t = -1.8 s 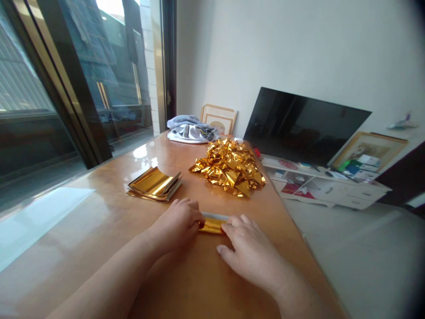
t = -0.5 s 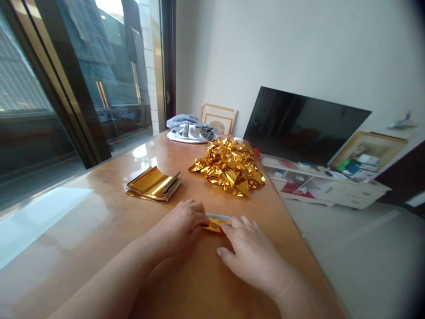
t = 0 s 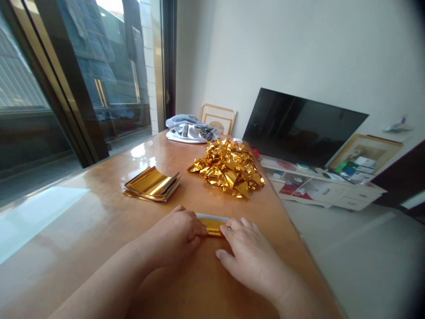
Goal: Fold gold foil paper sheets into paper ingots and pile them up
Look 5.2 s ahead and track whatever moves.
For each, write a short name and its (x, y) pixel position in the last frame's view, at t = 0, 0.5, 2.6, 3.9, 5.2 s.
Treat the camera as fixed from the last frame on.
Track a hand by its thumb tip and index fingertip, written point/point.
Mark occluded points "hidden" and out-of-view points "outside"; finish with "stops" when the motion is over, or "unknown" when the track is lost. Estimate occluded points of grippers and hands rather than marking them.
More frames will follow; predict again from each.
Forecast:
right hand: (220, 251)/(221, 238) (221, 251)/(221, 238) (222, 252)/(221, 238) (222, 258)/(228, 226) (217, 229)/(218, 230)

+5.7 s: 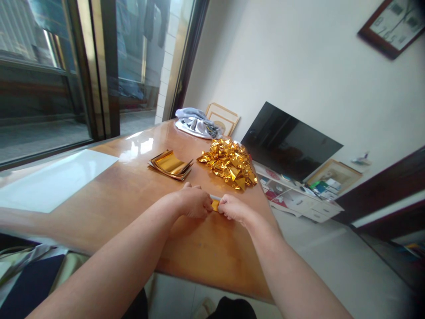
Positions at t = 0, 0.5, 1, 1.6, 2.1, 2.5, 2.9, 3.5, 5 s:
gold foil paper sheet: (215, 204) (210, 202) (208, 201) (208, 201) (210, 201) (212, 203) (217, 204) (218, 201) (217, 193)
left hand: (206, 215)/(203, 218) (202, 211)/(202, 212) (197, 202)/(199, 205) (200, 198)/(199, 197) (207, 197)/(206, 195) (210, 199)/(208, 194) (207, 197)/(206, 197) (213, 195)/(212, 195) (213, 200)/(213, 192)
right hand: (219, 213)/(222, 213) (214, 211)/(217, 211) (208, 209)/(211, 210) (204, 208)/(207, 206) unknown

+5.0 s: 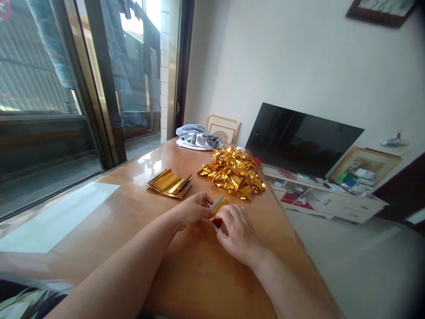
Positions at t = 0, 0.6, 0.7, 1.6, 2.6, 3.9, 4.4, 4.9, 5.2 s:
gold foil paper sheet: (218, 208) (215, 218) (214, 219) (214, 218) (214, 216) (216, 216) stops
left hand: (215, 217)/(214, 207) (210, 225)/(214, 215) (206, 224)/(212, 213) (200, 231)/(206, 235) (210, 224)/(203, 230) (211, 222)/(210, 223) (209, 224)/(213, 225) stops
right hand: (224, 229)/(218, 223) (220, 233)/(215, 233) (220, 232)/(216, 233) (218, 226)/(220, 230) (218, 224)/(221, 225) (219, 224)/(216, 225) (226, 224)/(228, 226) stops

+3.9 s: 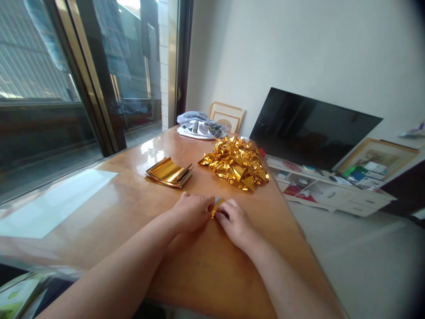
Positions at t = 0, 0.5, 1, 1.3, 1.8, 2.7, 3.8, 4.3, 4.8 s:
gold foil paper sheet: (216, 206) (219, 208) (219, 208) (218, 207) (217, 206) (217, 206) (216, 209) (221, 214) (223, 212)
left hand: (210, 212)/(209, 213) (208, 215)/(212, 215) (208, 214)/(212, 216) (207, 216)/(212, 216) (204, 218)/(213, 215) (206, 215)/(214, 216) (211, 212)/(209, 208) (211, 205)/(212, 201) (216, 220)/(220, 214)
right hand: (219, 214)/(216, 215) (226, 215)/(228, 216) (226, 217)/(225, 217) (221, 216)/(225, 216) (216, 215)/(225, 214) (208, 216)/(223, 214) (228, 203)/(226, 202) (228, 211)/(226, 201) (229, 208)/(229, 203)

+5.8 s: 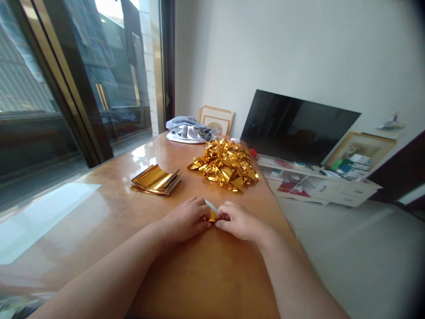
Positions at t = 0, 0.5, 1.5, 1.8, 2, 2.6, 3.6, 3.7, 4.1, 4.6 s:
left hand: (211, 224)/(212, 223) (202, 217)/(208, 220) (207, 215)/(214, 216) (209, 216)/(215, 218) (208, 216)/(214, 217) (204, 216)/(208, 212) (207, 215)/(215, 216) stops
right hand: (218, 224)/(218, 223) (216, 218)/(220, 222) (216, 214)/(225, 223) (221, 216)/(225, 223) (221, 217)/(225, 224) (222, 217)/(225, 223) (220, 218)/(223, 222) (220, 217)/(223, 219) (223, 217)/(223, 216) (223, 214)/(222, 214)

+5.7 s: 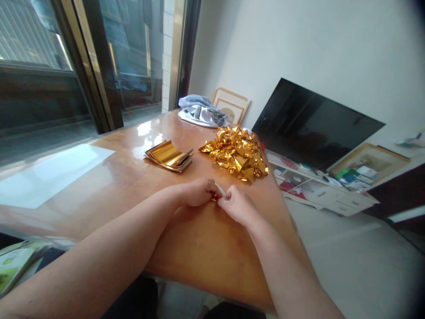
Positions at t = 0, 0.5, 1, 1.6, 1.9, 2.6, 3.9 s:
left hand: (209, 197)/(225, 204) (210, 199)/(224, 205) (214, 198)/(219, 193) (213, 198)/(218, 199) (216, 196)/(219, 199) (215, 196)/(218, 194) (214, 182)/(211, 182)

